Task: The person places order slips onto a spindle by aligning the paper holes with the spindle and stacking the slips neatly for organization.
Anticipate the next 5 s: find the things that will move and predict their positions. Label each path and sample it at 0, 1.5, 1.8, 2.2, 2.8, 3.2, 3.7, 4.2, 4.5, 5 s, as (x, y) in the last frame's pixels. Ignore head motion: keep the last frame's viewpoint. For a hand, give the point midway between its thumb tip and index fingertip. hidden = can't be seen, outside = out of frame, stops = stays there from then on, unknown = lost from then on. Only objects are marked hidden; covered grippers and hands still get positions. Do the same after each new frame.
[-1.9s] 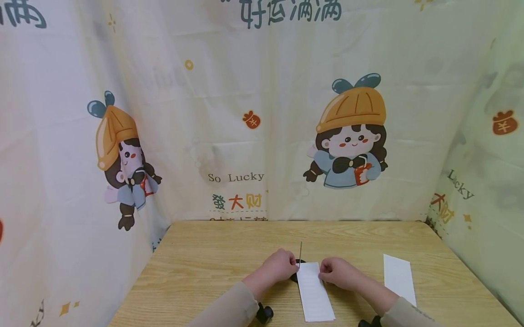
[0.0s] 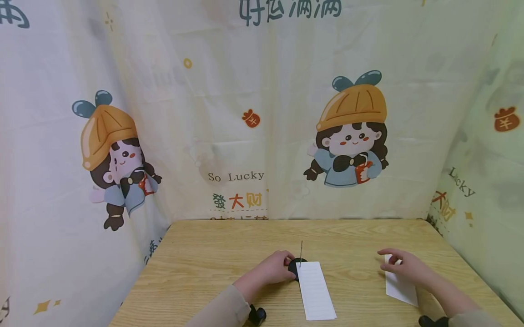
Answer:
white lined order slip: (400, 281) (399, 278) (402, 278) (402, 281) (392, 279) (382, 277) (367, 271) (346, 270) (335, 266) (324, 266)
right hand: (382, 263) (409, 267) (410, 268) (406, 265) (398, 261) (387, 255) (373, 249) (351, 247) (340, 244) (328, 242)

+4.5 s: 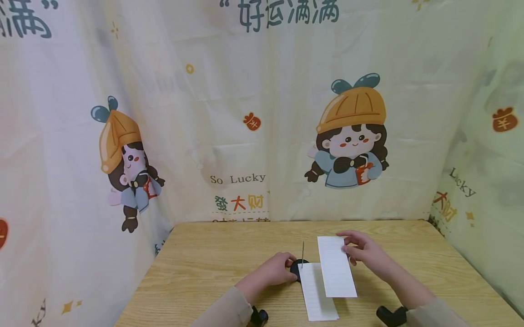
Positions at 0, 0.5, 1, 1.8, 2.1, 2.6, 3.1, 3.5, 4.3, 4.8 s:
white lined order slip: (336, 266) (324, 265) (323, 266) (320, 265) stops
left hand: (297, 274) (297, 274) (297, 269) (301, 242) stops
right hand: (341, 245) (329, 243) (326, 244) stops

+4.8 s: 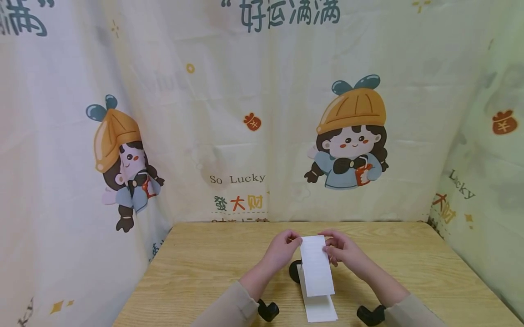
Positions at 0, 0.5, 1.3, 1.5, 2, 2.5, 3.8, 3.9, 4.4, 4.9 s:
white lined order slip: (316, 265) (315, 266) (316, 264) (315, 265) (315, 267) (316, 268) (315, 282) (316, 283) (315, 289) (316, 291)
left hand: (303, 242) (303, 243) (302, 243) (302, 244) (302, 244) (301, 246) (301, 261) (301, 262) (299, 268) (299, 271)
right hand: (322, 244) (326, 268) (327, 272) (327, 272) (327, 273) (326, 274) (326, 289) (327, 291) (328, 297) (329, 301)

